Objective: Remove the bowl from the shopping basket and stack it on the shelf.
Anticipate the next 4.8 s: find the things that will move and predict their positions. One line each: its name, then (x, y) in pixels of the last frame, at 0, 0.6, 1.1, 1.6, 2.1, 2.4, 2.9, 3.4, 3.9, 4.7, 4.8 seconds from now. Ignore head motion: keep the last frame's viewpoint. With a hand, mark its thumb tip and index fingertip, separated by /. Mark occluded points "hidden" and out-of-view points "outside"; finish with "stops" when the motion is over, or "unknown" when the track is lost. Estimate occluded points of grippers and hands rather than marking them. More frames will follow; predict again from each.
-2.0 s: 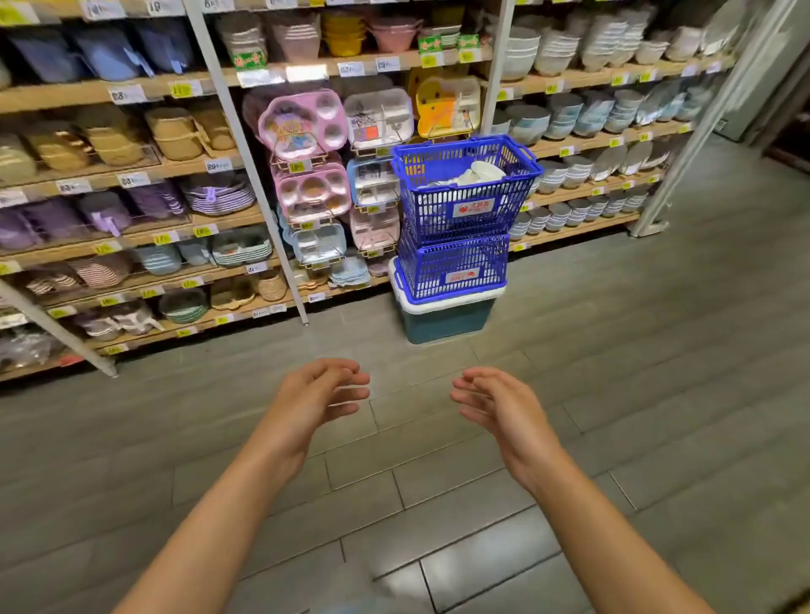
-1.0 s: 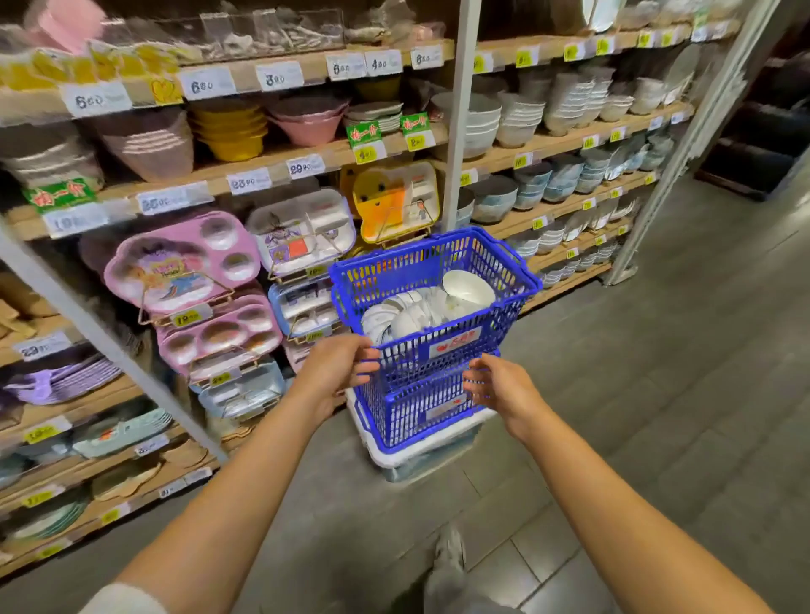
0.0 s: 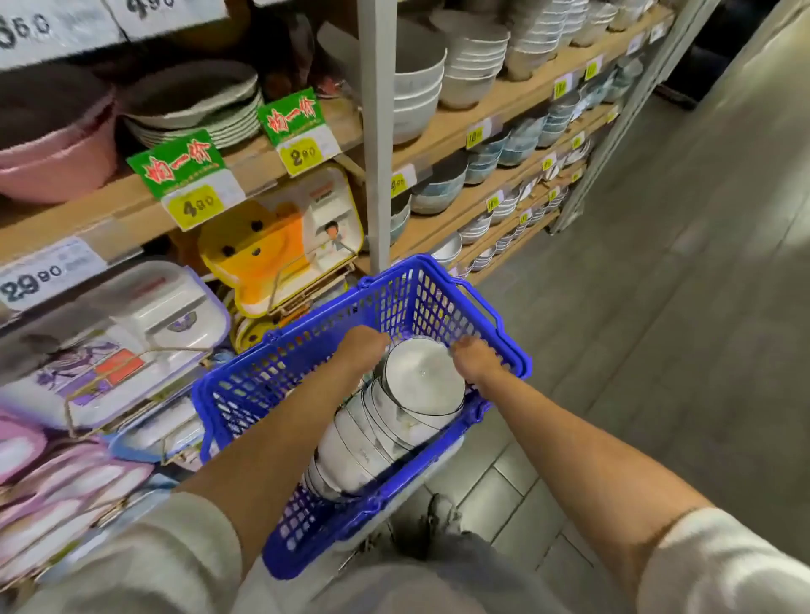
white floral bowl with dark rim: (424, 377) (424, 382) (422, 367) (411, 285) (444, 198) (560, 151) (758, 45) outside outside outside outside
left hand: (384, 341)/(385, 349) (391, 380)/(384, 373) (383, 358)/(377, 352) (377, 283)/(380, 246) (386, 185)/(401, 140) (486, 132)/(503, 96) (687, 29)/outside outside outside outside outside
right hand: (456, 348)/(455, 352) (452, 362)/(452, 358) (449, 350)/(451, 348) (452, 278)/(450, 282) (498, 163)/(479, 182) (610, 106)/(570, 101) (791, 17)/outside outside outside outside outside

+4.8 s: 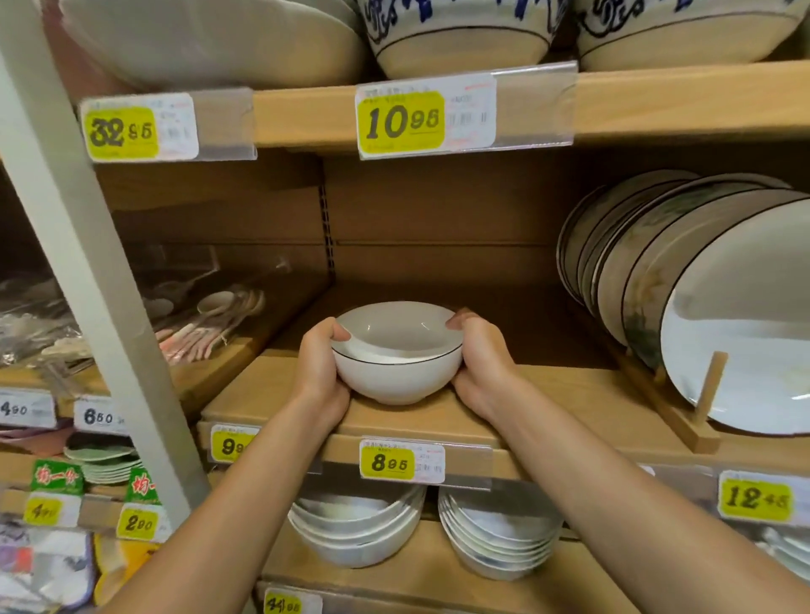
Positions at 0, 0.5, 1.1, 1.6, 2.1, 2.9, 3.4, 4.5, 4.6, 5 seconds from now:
white floral bowl with dark rim: (397, 351) (399, 350) (393, 352) (388, 351) (387, 337) (384, 282) (392, 275) stops
left hand: (351, 340)/(376, 324) (363, 348)/(344, 325) (358, 340)/(345, 320) (329, 334)/(338, 322) (330, 326)/(336, 318) (351, 275)/(361, 270) (369, 272)/(361, 266) (302, 283)/(320, 267) (273, 328)/(303, 312) outside
right hand: (445, 333)/(433, 323) (435, 316)/(440, 306) (444, 326)/(433, 315) (450, 334)/(447, 328) (437, 328)/(442, 323) (421, 269)/(418, 278) (422, 263)/(418, 273) (455, 292)/(437, 284) (449, 331)/(428, 318) (352, 608)/(310, 598)

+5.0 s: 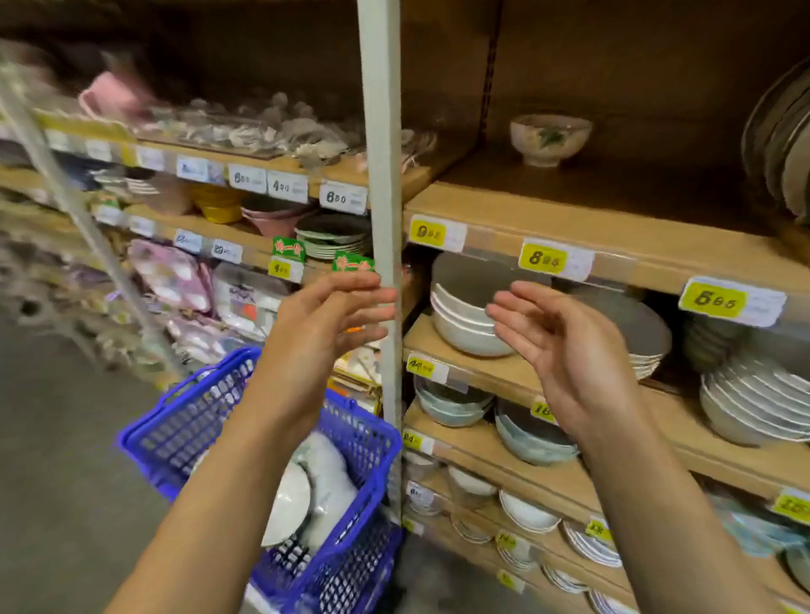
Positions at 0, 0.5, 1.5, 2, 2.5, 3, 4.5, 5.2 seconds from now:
white floral bowl with dark rim: (287, 504) (287, 504) (277, 509) (297, 491) (315, 364) (340, 307) (603, 182) (555, 182)
left hand: (361, 299)/(379, 281) (49, 448)/(74, 428) (238, 475)/(237, 472) (253, 459)/(260, 450) (263, 336)/(285, 311) (266, 268)/(300, 253) (552, 134)/(564, 133) (511, 143)/(526, 144)
right hand: (535, 298)/(510, 288) (272, 417)/(254, 421) (296, 520)/(306, 522) (315, 499)/(318, 491) (326, 385)/(335, 391) (347, 320)/(344, 328) (658, 173)/(667, 141) (606, 165)/(601, 140)

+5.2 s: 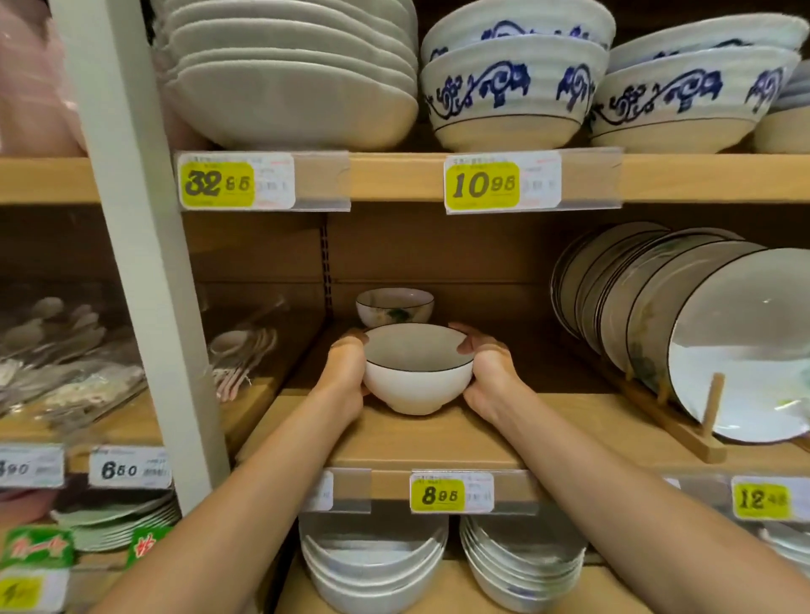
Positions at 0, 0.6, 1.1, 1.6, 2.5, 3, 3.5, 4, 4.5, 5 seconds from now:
white floral bowl with dark rim: (416, 367) (427, 370) (427, 368) (430, 369) (427, 372) (416, 323) (397, 270) (393, 285) stops
left hand: (361, 341)/(377, 339) (379, 350)/(386, 333) (374, 344)/(383, 337) (386, 358)/(370, 349) (382, 359)/(376, 348) (355, 295)/(357, 303) (358, 253)/(378, 254) (353, 259)/(370, 271) (360, 268)/(379, 283) (353, 261)/(361, 274)
right hand: (461, 349)/(448, 325) (455, 341)/(443, 336) (470, 362)/(455, 339) (475, 359)/(467, 333) (464, 354)/(460, 342) (455, 286)/(447, 297) (426, 246)/(413, 252) (430, 252)/(418, 265) (434, 265)/(422, 277) (450, 257)/(440, 273)

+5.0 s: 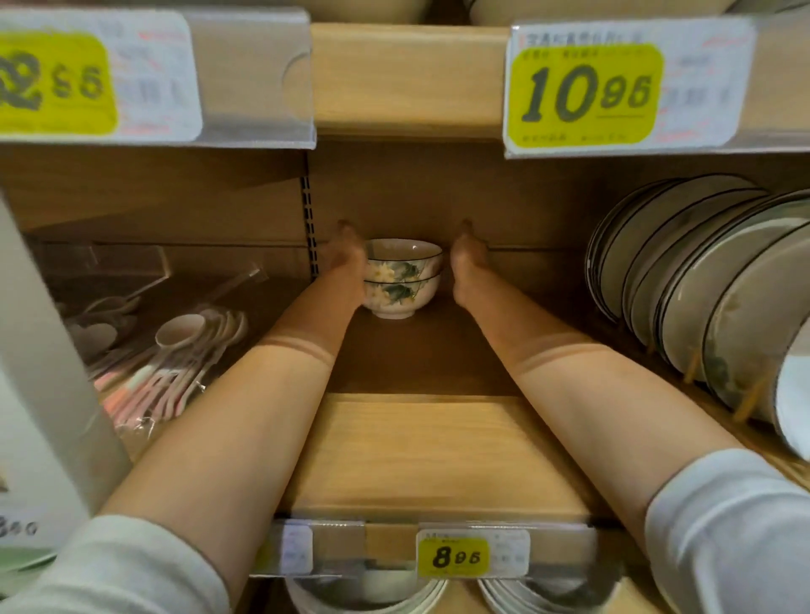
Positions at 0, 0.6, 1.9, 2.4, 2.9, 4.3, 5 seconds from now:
left hand: (343, 224)/(354, 239) (356, 335)/(403, 328) outside outside outside outside outside
right hand: (465, 220)/(451, 239) (547, 334)/(513, 325) outside outside outside outside outside

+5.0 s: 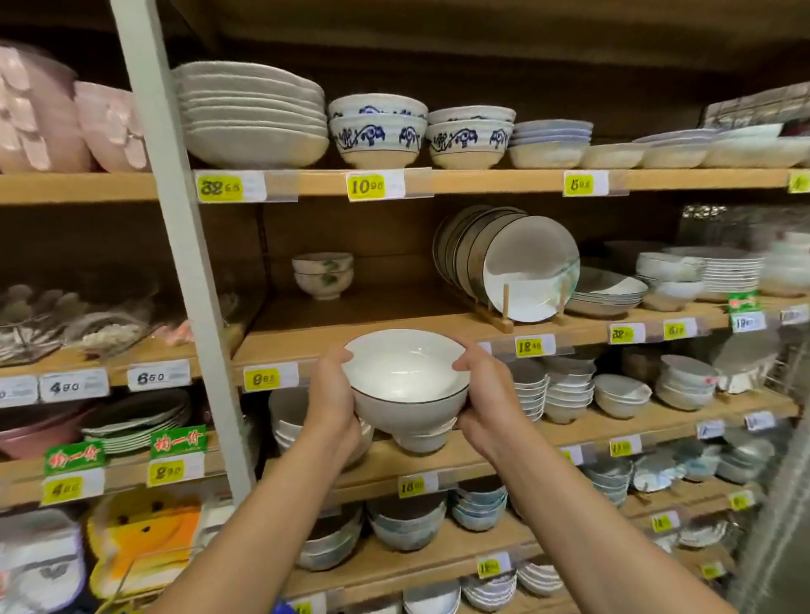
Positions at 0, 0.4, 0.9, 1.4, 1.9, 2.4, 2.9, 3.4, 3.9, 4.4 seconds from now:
white floral bowl with dark rim: (406, 381) (364, 309) (352, 292) (347, 289) (358, 293) (351, 285) (359, 295) (341, 276) (327, 241) (321, 244)
left hand: (353, 356)/(369, 344) (320, 289)/(333, 278) (320, 278)/(324, 269) (320, 283)/(320, 271) (335, 279)/(340, 271) (330, 280)/(317, 280) (336, 282)/(344, 279) (309, 255)/(324, 256) (294, 216)/(313, 219) (293, 231)/(313, 238)
right hand: (453, 371)/(440, 335) (397, 284)/(398, 274) (375, 282)/(363, 272) (362, 265)/(357, 269) (380, 282)/(366, 278) (364, 281)/(374, 278) (367, 274)/(359, 278) (367, 251)/(359, 259) (354, 208)/(342, 209) (343, 216)/(337, 222)

